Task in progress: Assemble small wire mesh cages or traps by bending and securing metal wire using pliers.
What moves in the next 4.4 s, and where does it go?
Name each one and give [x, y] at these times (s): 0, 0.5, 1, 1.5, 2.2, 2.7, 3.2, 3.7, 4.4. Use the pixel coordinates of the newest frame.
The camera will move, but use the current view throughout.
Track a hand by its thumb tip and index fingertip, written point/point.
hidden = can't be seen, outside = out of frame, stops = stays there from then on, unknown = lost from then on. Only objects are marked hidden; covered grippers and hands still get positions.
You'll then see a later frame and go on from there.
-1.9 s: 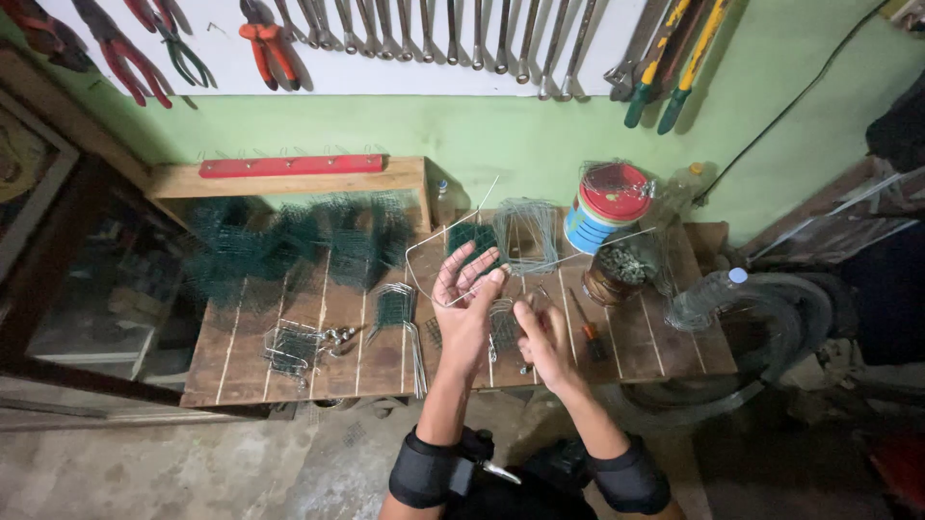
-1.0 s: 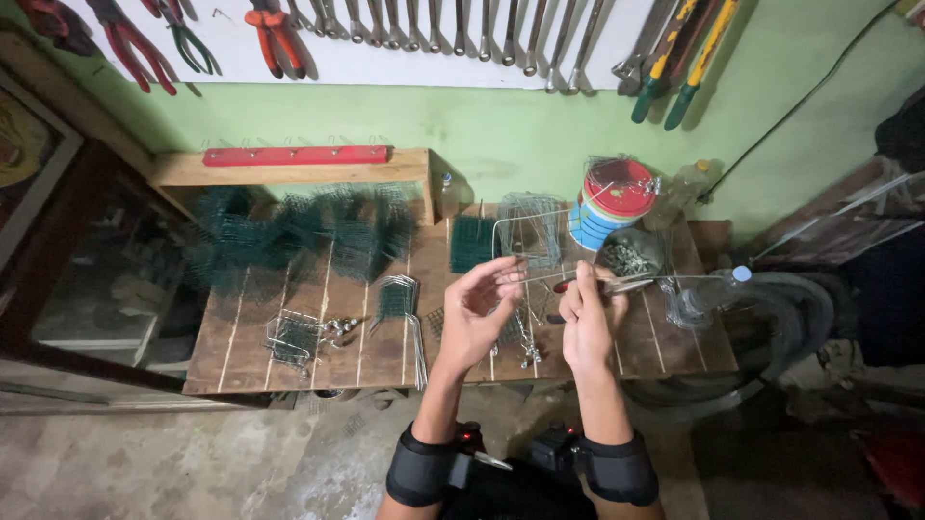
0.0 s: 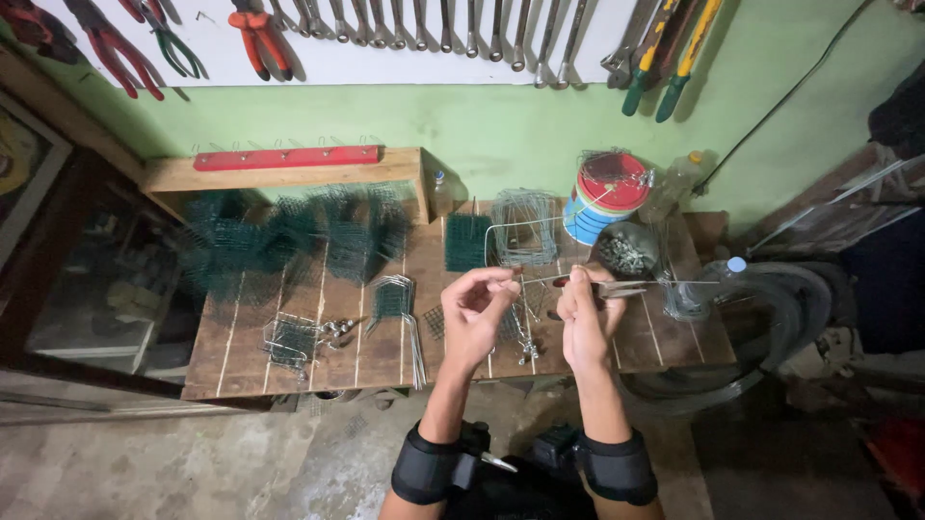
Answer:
bent silver wire frame: [554, 260] [541, 249] [536, 250] [537, 251] [538, 253] [539, 257] [563, 279] [558, 275] [546, 257]
red-handled pliers: [596, 287] [577, 290] [525, 317] [525, 320] [524, 316] [525, 317] [549, 281] [545, 303] [521, 330]
left hand: [512, 288]/[511, 276] [511, 289]/[511, 254] [510, 286]/[509, 258] [512, 288]/[513, 259] [513, 286]/[512, 260] [511, 289]/[514, 267] [515, 310]/[523, 274] [515, 303]/[522, 273] [511, 292]/[516, 273]
right hand: [578, 274]/[576, 278] [576, 285]/[555, 277] [532, 294]/[519, 311] [531, 294]/[517, 323] [519, 325]/[522, 296] [529, 301]/[522, 312] [527, 303]/[529, 266] [532, 305]/[518, 286] [528, 298]/[519, 331]

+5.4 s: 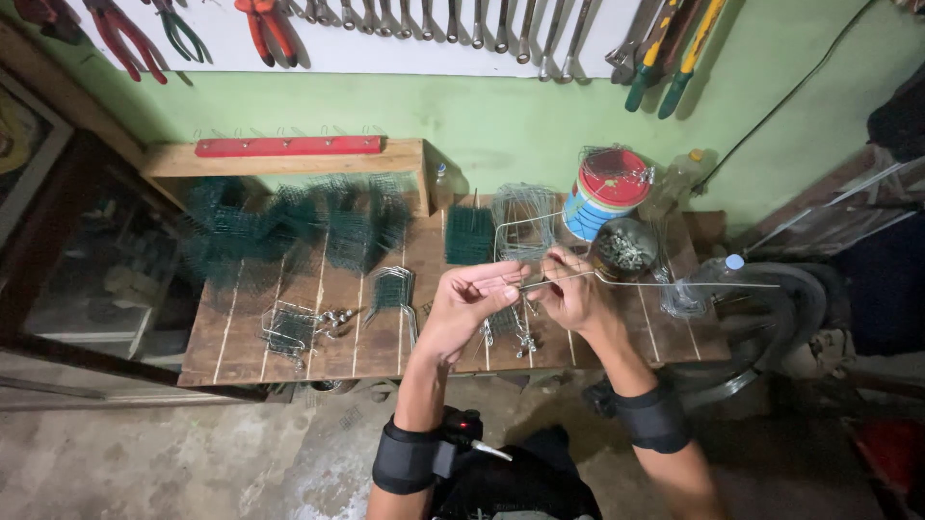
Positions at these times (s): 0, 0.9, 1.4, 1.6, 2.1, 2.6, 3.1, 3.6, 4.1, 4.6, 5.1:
bent silver wire frame: [556, 264] [529, 245] [539, 258] [539, 256] [536, 257] [529, 263] [524, 252] [520, 254] [519, 254] [528, 253] [540, 260]
red-handled pliers: [549, 277] [537, 292] [588, 295] [584, 297] [579, 303] [574, 305] [558, 313] [523, 318] stops
small wire mesh piece: [506, 283] [494, 273] [496, 273] [495, 268] [508, 275] [510, 275] [504, 276] stops
left hand: [514, 294]/[520, 264] [499, 277]/[498, 248] [503, 279]/[501, 254] [501, 275]/[495, 253] [527, 291]/[520, 253] [519, 286]/[510, 260] [515, 279]/[514, 253] [515, 279]/[510, 252] [516, 280]/[511, 255] [519, 279]/[519, 262] [507, 292]/[521, 272]
right hand: [526, 294]/[544, 265] [524, 299]/[526, 282] [574, 276]/[559, 275] [570, 278]/[555, 274] [568, 280]/[552, 278] [557, 288]/[543, 282] [562, 286]/[540, 279] [534, 290]/[518, 320] [533, 292]/[517, 314] [536, 289]/[520, 317] [531, 291]/[528, 333]

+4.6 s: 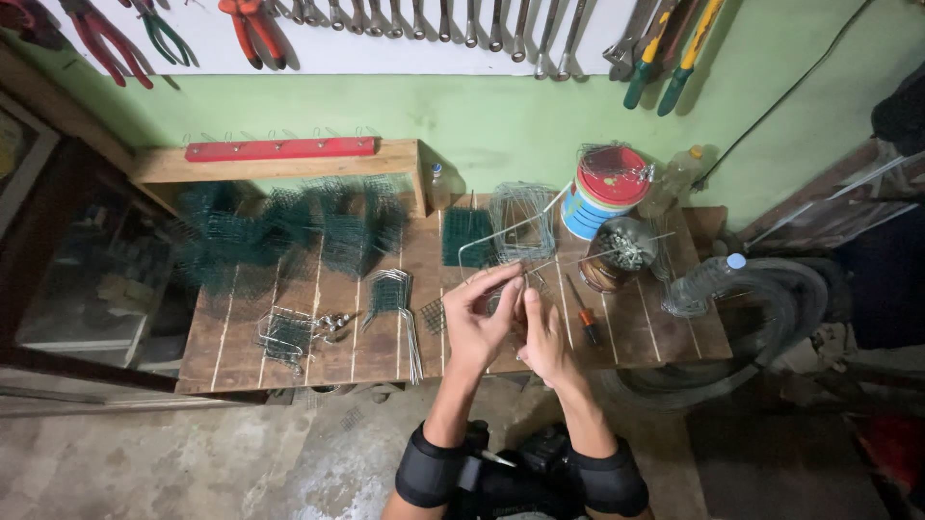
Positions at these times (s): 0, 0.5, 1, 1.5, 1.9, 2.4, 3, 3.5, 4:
bent silver wire frame: [526, 257] [538, 265] [533, 270] [539, 276] [523, 262] [518, 260] [539, 280] [530, 275] [529, 263]
red-handled pliers: [525, 318] [522, 324] [542, 290] [551, 281] [534, 302] [522, 317] [550, 277] [550, 288] [528, 308]
left hand: [517, 284]/[517, 267] [506, 297]/[520, 277] [515, 297]/[511, 257] [524, 302]/[521, 264] [517, 292]/[509, 263] [510, 291]/[504, 264] [516, 300]/[517, 266] [518, 297]/[519, 270] [516, 296]/[522, 291]
right hand: [535, 292]/[519, 320] [530, 294]/[528, 336] [531, 294]/[539, 274] [536, 299]/[538, 272] [532, 295]/[532, 284] [531, 310]/[525, 305] [533, 308]/[542, 274] [529, 297]/[544, 278] [533, 298]/[526, 306]

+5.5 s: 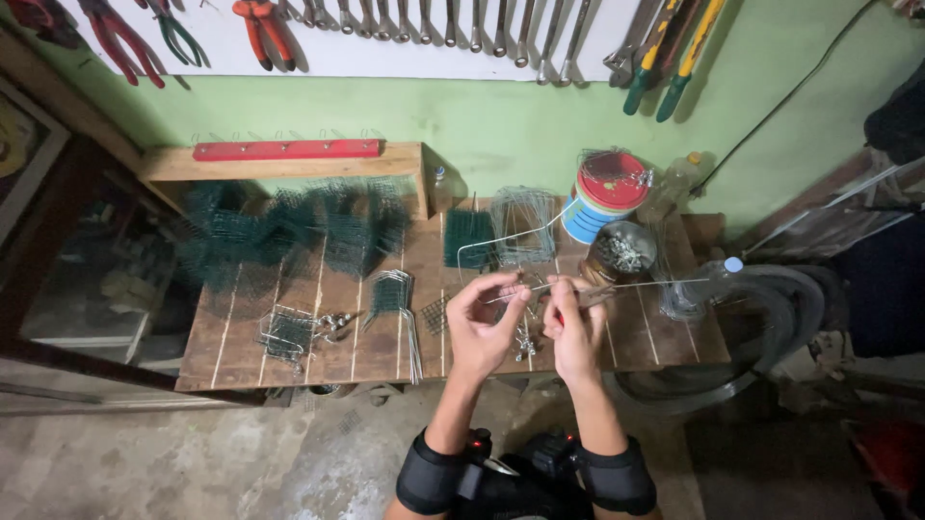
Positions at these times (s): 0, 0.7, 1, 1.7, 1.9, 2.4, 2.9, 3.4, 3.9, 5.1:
bent silver wire frame: [532, 269] [563, 280] [544, 275] [531, 241] [528, 239] [526, 239] [522, 241] [506, 244] [489, 235] [491, 256]
red-handled pliers: [581, 299] [600, 297] [578, 302] [593, 292] [585, 294] [585, 295] [585, 293] [581, 295] [528, 314] [526, 317]
small wire mesh piece: [512, 290] [506, 297] [507, 294] [508, 289] [508, 287] [505, 283] [501, 283] [503, 284] [506, 272] [508, 283]
left hand: [525, 297]/[515, 277] [522, 299]/[502, 277] [509, 282]/[487, 285] [528, 310]/[515, 257] [515, 294]/[515, 258] [515, 299]/[510, 262] [512, 288]/[497, 258] [510, 293]/[516, 264] [512, 283]/[509, 248] [521, 287]/[526, 262]
right hand: [561, 286]/[551, 284] [600, 267]/[584, 267] [542, 297]/[541, 290] [565, 277]/[562, 285] [557, 282]/[554, 289] [559, 285]/[553, 292] [553, 283]/[549, 288] [561, 282]/[550, 290] [534, 298]/[525, 313] [536, 296]/[520, 323]

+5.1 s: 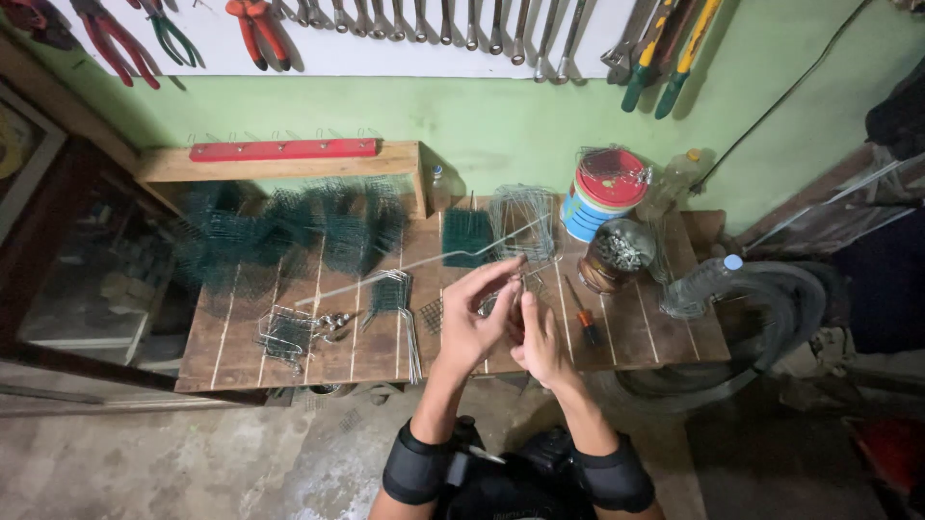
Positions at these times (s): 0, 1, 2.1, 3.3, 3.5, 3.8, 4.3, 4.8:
bent silver wire frame: [484, 254] [514, 293] [520, 253] [494, 239] [506, 244] [511, 248] [495, 249] [496, 242]
red-handled pliers: [522, 315] [524, 331] [551, 279] [540, 298] [552, 279] [552, 279] [543, 293] [535, 299]
left hand: [515, 285]/[519, 260] [512, 312]/[533, 283] [524, 310]/[530, 269] [508, 294]/[505, 255] [511, 299]/[513, 259] [514, 304]/[517, 263] [516, 301]/[518, 272] [516, 291]/[516, 261]
right hand: [532, 294]/[516, 322] [532, 299]/[521, 332] [534, 308]/[539, 272] [521, 300]/[534, 277] [523, 305]/[544, 276] [529, 308]/[548, 280] [525, 298]/[536, 288] [524, 293]/[529, 301]

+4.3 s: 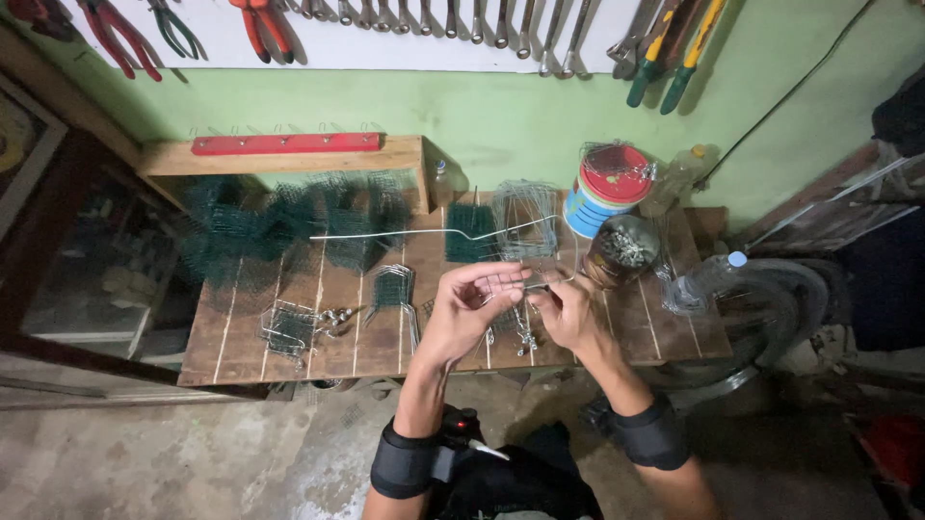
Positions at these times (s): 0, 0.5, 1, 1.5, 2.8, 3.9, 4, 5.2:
bent silver wire frame: [499, 243] [499, 236] [496, 231] [513, 231] [549, 251] [533, 232] [531, 231] [543, 245]
red-handled pliers: [546, 287] [538, 294] [551, 303] [582, 276] [604, 280] [592, 285] stops
small wire mesh piece: [506, 283] [508, 275] [506, 269] [523, 261] [532, 264] [526, 271] stops
left hand: [519, 296]/[522, 266] [519, 285]/[520, 255] [516, 282]/[516, 249] [534, 280]/[532, 251] [534, 275]/[532, 249] [519, 270]/[512, 265] [518, 271]/[511, 266] [518, 278]/[516, 264]
right hand: [529, 292]/[539, 283] [527, 287]/[532, 295] [528, 302]/[540, 295] [561, 270]/[557, 280] [591, 260]/[577, 270] [566, 274]/[578, 297] [563, 273]/[569, 288] [569, 276]/[567, 289]

